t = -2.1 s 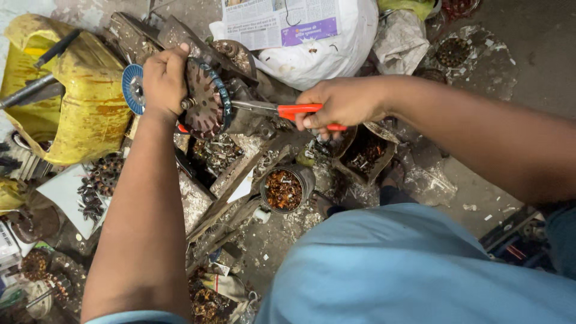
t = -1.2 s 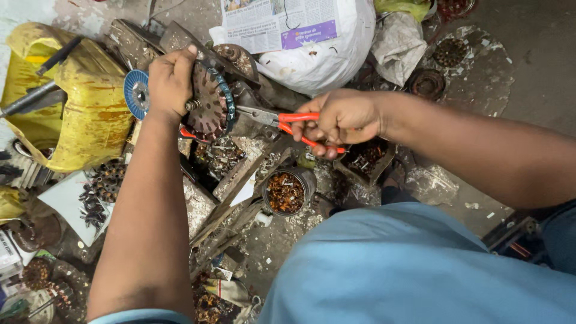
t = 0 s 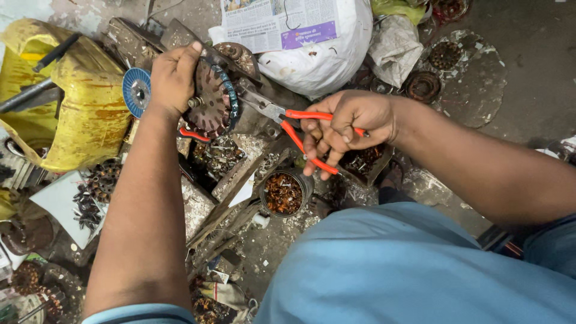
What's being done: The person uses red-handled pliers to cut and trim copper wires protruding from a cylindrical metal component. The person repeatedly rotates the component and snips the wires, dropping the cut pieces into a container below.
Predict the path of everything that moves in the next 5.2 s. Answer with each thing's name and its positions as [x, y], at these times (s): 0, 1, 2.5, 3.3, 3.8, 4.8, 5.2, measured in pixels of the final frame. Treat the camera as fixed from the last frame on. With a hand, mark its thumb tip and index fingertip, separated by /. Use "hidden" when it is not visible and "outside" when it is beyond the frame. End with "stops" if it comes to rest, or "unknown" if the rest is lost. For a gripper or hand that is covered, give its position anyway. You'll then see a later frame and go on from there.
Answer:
red-handled pliers: [288, 119] [291, 122] [301, 130] [300, 122] [293, 130] [279, 136] [284, 131]
cylindrical slotted metal stator with shaft: [212, 98] [213, 103] [221, 82] [238, 72] [243, 80] [233, 74] [230, 80]
left hand: [196, 46]/[194, 69] [214, 53]/[209, 63] [222, 31]/[222, 46] [232, 21]/[233, 19] [241, 22]/[242, 28] [242, 36]/[227, 45] [246, 43]/[226, 47]
right hand: [351, 136]/[319, 130] [327, 151]/[304, 139] [332, 164]/[316, 153] [332, 161]/[327, 151] [322, 151]/[308, 145] [338, 173]/[294, 150] [339, 162]/[298, 144]

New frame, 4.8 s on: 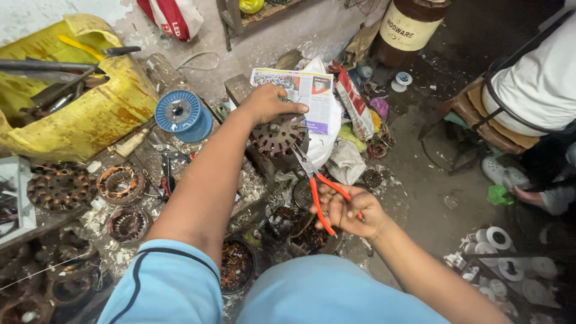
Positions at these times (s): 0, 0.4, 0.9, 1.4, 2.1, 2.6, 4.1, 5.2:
red-handled pliers: [316, 180] [319, 177] [314, 183] [314, 181] [315, 176] [307, 182] [319, 180] [351, 190]
cylindrical slotted metal stator with shaft: [278, 133] [278, 135] [282, 138] [281, 138] [283, 137] [279, 136] [291, 137] [289, 139]
left hand: [304, 113]/[280, 115] [308, 117]/[282, 115] [314, 124]/[289, 115] [313, 121]/[289, 110] [312, 119]/[286, 111] [309, 115]/[283, 110] [319, 126]/[293, 110] [317, 118]/[288, 112]
right hand: [356, 215]/[325, 193] [357, 208]/[327, 189] [328, 213]/[322, 198] [328, 210]/[316, 193] [312, 205]/[324, 186] [309, 212]/[304, 190] [325, 215]/[326, 204] [353, 220]/[346, 201]

